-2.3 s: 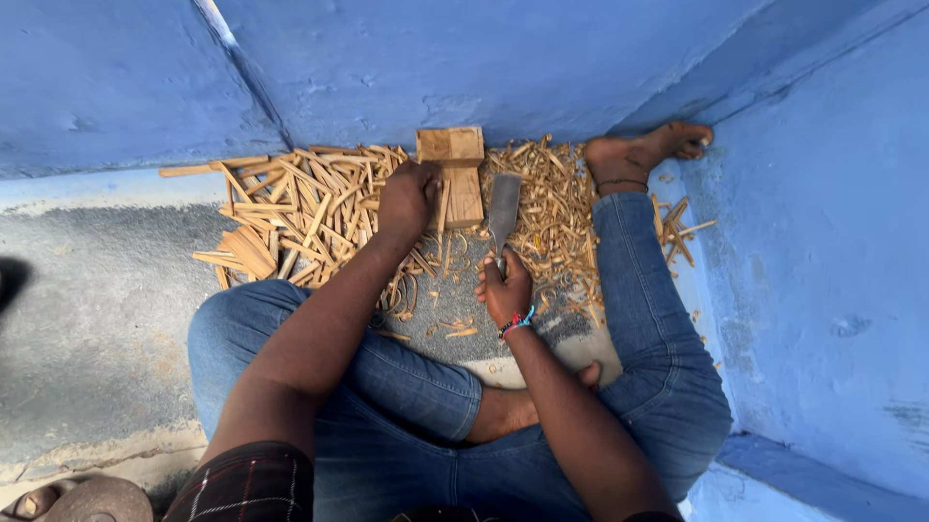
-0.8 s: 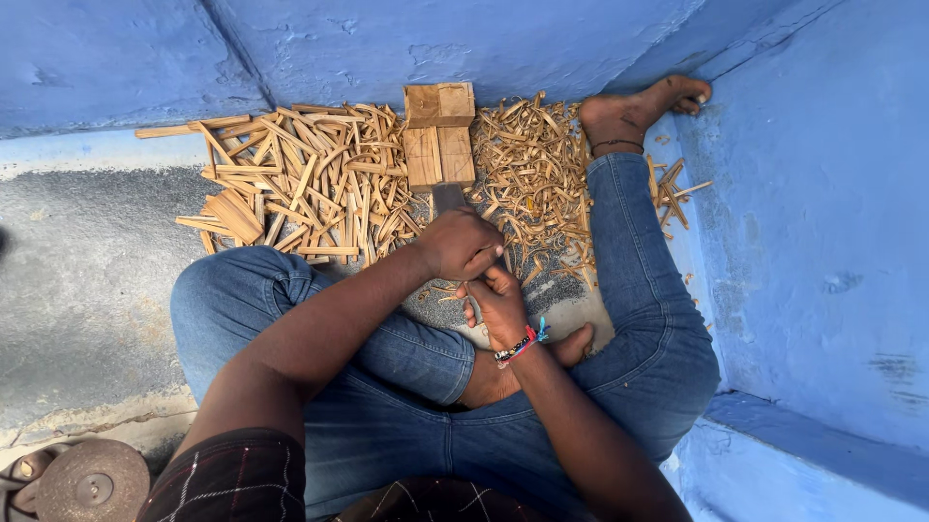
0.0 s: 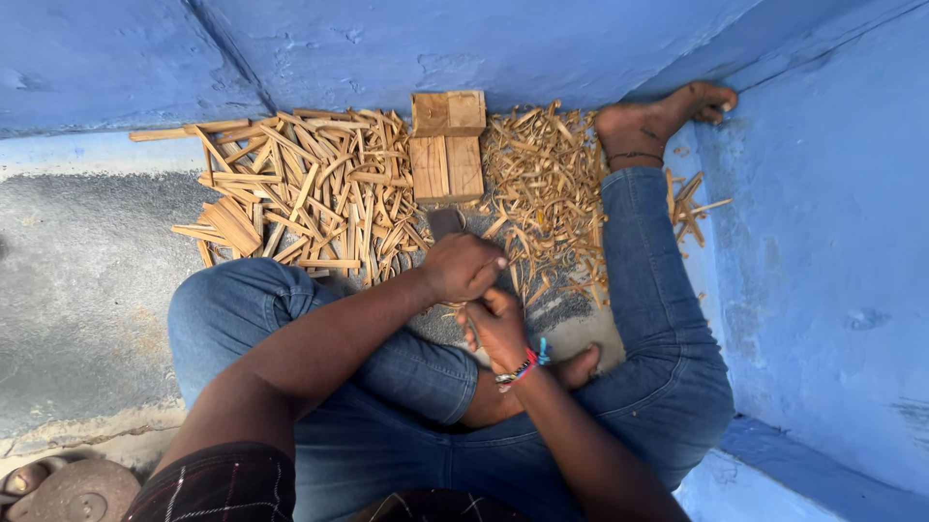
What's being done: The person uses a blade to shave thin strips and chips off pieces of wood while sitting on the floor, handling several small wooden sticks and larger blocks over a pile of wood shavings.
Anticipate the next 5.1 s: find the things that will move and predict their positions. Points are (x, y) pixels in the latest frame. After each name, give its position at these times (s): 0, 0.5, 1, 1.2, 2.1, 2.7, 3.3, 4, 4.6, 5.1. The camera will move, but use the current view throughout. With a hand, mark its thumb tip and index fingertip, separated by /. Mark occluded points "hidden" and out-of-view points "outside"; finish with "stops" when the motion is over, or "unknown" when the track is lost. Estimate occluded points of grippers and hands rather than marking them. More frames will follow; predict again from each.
wide flat metal chisel: (454, 246) (456, 240) (457, 249) (455, 247) (475, 253) (483, 252) (469, 252) (459, 218) (486, 188) (488, 224)
left hand: (500, 263)/(484, 269) (506, 262)/(489, 267) (513, 261)/(495, 269) (508, 267)/(499, 269) (470, 215)/(471, 197) (447, 202)/(446, 188) (511, 285)/(505, 281) (513, 219)/(490, 237) (432, 178)/(440, 179) (439, 204)/(451, 187)
right hand: (465, 304)/(460, 300) (464, 299)/(462, 302) (477, 299)/(474, 301) (464, 298)/(464, 301) (478, 294)/(484, 261) (481, 292)/(491, 258) (466, 303)/(469, 300) (466, 265)/(464, 268) (479, 236)/(498, 198) (484, 265)/(499, 227)

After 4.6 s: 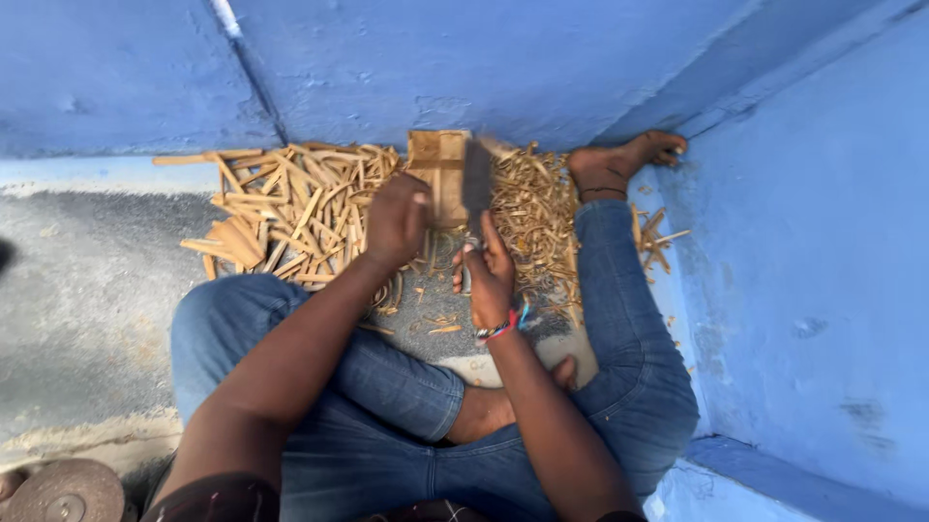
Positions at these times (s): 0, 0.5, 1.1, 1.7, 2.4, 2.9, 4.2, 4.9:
wide flat metal chisel: (475, 207) (477, 239) (463, 249) (462, 259) (448, 231) (446, 227) (468, 244) (453, 267)
left hand: (427, 193)/(434, 196) (432, 222)/(443, 207) (438, 217)/(437, 209) (489, 272)/(488, 273) (493, 237)/(477, 251) (490, 233)/(487, 238) (431, 229)/(435, 217) (484, 289)/(483, 287)
right hand: (468, 249)/(485, 217) (473, 276)/(486, 243) (462, 285)/(472, 255) (459, 310)/(463, 285) (452, 277)/(450, 278) (447, 270)/(449, 270) (461, 275)/(475, 248) (446, 316)/(446, 311)

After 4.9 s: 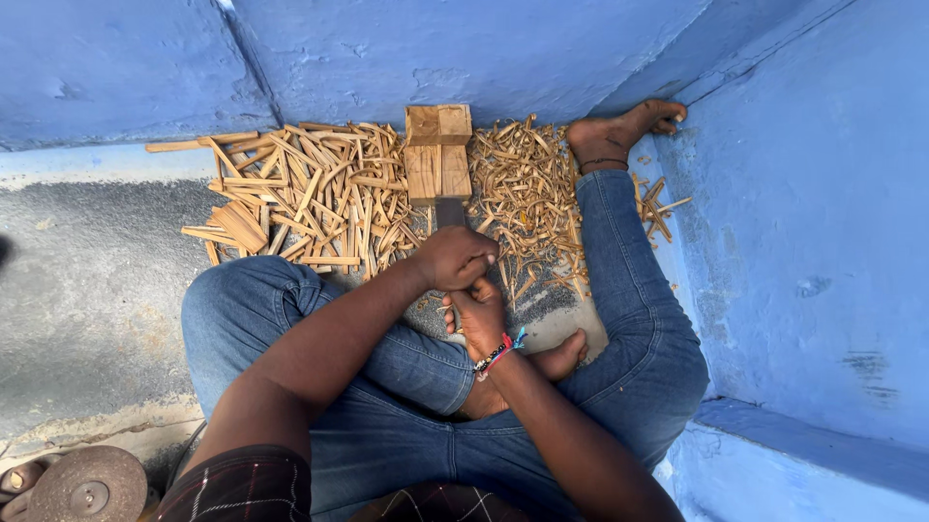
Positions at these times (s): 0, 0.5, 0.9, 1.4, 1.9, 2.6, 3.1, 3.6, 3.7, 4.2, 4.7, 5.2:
wide flat metal chisel: (454, 238) (450, 223) (444, 185) (488, 209) (479, 222) (451, 233) (442, 195) (484, 201) (478, 220) (471, 231) (468, 231) (444, 231)
left hand: (486, 258)/(485, 256) (487, 242)/(487, 242) (486, 195)/(488, 200) (433, 185)/(444, 166) (440, 199)/(443, 186) (494, 245)/(486, 252) (487, 183)/(473, 200) (420, 170)/(423, 157) (431, 188)/(434, 173) (427, 197)/(432, 186) (440, 199)/(446, 173) (486, 250)/(476, 251)
right hand: (450, 286)/(450, 281) (451, 278)/(450, 280) (449, 238)/(448, 236) (475, 240)/(491, 216) (471, 255)/(483, 227) (457, 286)/(456, 286) (450, 229)/(448, 234) (478, 231)/(493, 208) (474, 247)/(486, 223) (469, 263)/(479, 237) (461, 268)/(474, 237) (441, 285)/(444, 274)

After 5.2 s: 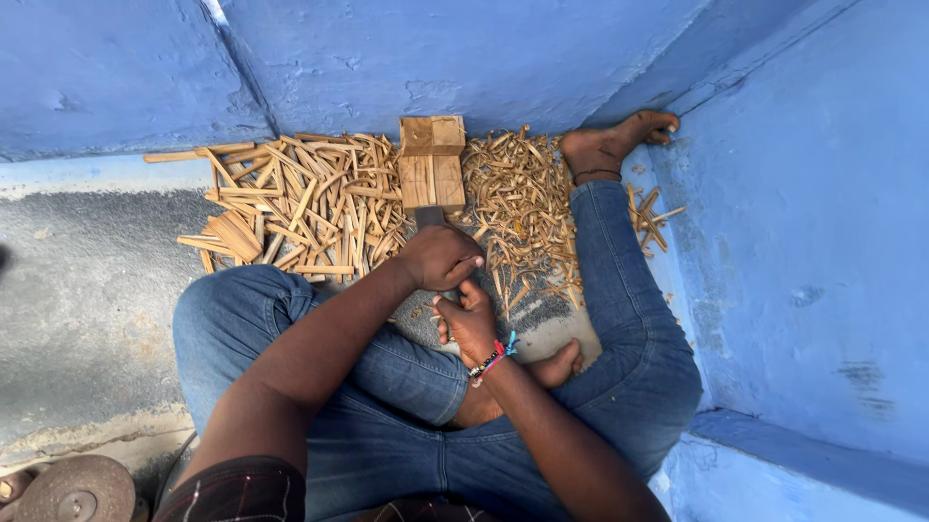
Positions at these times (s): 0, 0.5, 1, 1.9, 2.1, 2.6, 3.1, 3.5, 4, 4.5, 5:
wide flat metal chisel: (437, 244) (436, 199) (464, 192) (555, 222) (557, 222) (543, 226) (536, 248) (560, 247) (528, 231) (491, 221) (491, 228)
thin wooden stick: (431, 180) hidden hidden hidden hidden (508, 217) (520, 263) (519, 282) (463, 191) (433, 181) (432, 174)
left hand: (479, 262)/(470, 263) (482, 210)/(464, 222) (417, 177)/(426, 159) (506, 202)/(507, 195) (509, 203)/(517, 194) (505, 202)/(498, 181) (514, 253)/(519, 233) (509, 248)/(506, 227) (432, 154)/(433, 162) (421, 199)/(425, 194) (430, 206)/(429, 201)
right hand: (435, 298)/(438, 286) (437, 252)/(436, 252) (449, 239)/(469, 205) (545, 251)/(558, 228) (545, 248)/(560, 225) (528, 259)/(518, 245) (513, 278)/(509, 279) (527, 290)/(528, 273) (507, 271)/(504, 254) (481, 268)/(477, 252) (476, 267)/(472, 254)

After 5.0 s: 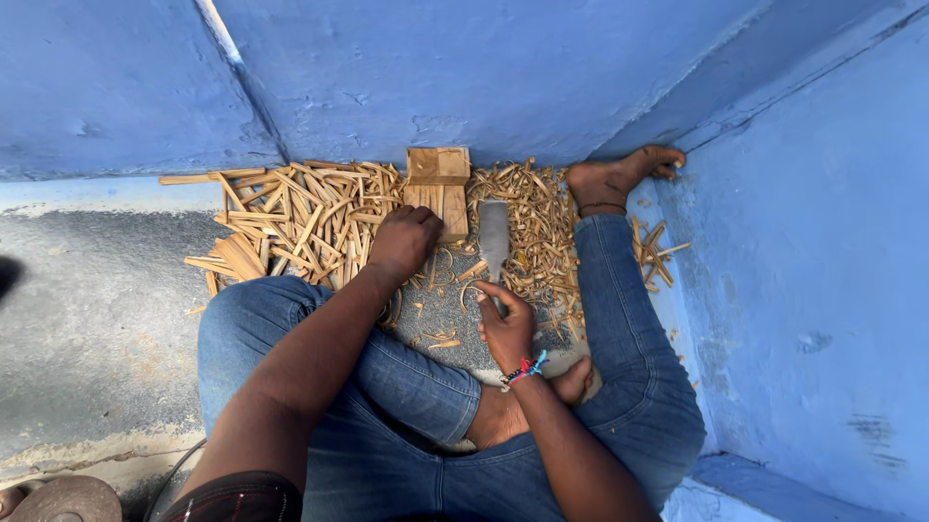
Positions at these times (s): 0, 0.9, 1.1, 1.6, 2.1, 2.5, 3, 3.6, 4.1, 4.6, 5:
wide flat metal chisel: (495, 258) (469, 264) (469, 266) (458, 273) (449, 253) (455, 216) (492, 227) (474, 263) (466, 264) (470, 276) (449, 265)
left hand: (436, 234)/(436, 230) (439, 234)/(440, 226) (439, 234)/(441, 223) (494, 296)/(488, 296) (494, 268)/(480, 275) (498, 226)/(484, 231) (426, 224)/(434, 210) (431, 233)/(440, 221) (434, 234)/(432, 223) (474, 254)/(473, 242) (494, 281)/(482, 287)
right hand: (479, 296)/(475, 283) (455, 306)/(473, 268) (461, 303)/(487, 264) (455, 327)/(458, 314) (449, 302)/(450, 304) (453, 260)/(451, 258) (473, 262)/(492, 237) (467, 293)/(479, 269) (466, 294)/(474, 272) (465, 306)/(471, 281) (455, 316)/(451, 317)

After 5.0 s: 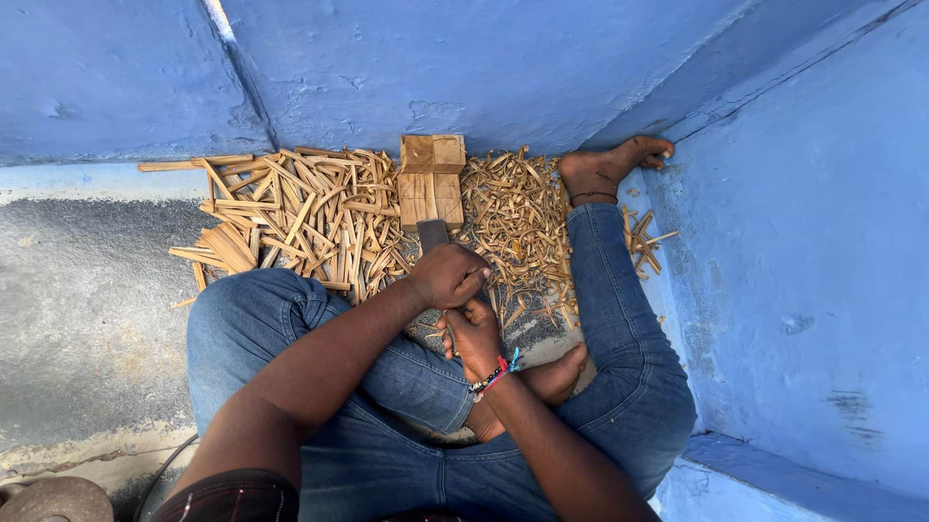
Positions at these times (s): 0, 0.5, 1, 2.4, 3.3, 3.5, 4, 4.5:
wide flat metal chisel: (440, 258) (437, 224) (438, 224) (457, 237) (465, 239) (462, 239) (453, 238) (455, 251)
thin wooden stick: (431, 197) (431, 197) hidden (430, 203) (419, 218) (411, 218) (426, 201) (431, 191)
left hand: (486, 275)/(473, 281) (484, 234)/(479, 240) (486, 224)/(475, 230) (414, 187)/(421, 182) (408, 196)/(418, 189) (407, 197)/(418, 183) (405, 234)/(419, 216) (421, 223)/(429, 199)
right hand: (446, 310)/(443, 311) (444, 272)/(442, 275) (445, 258)/(443, 260) (452, 267)/(462, 244) (458, 269)/(470, 246) (456, 270)/(467, 247) (449, 272)/(459, 247) (452, 282)/(459, 260)

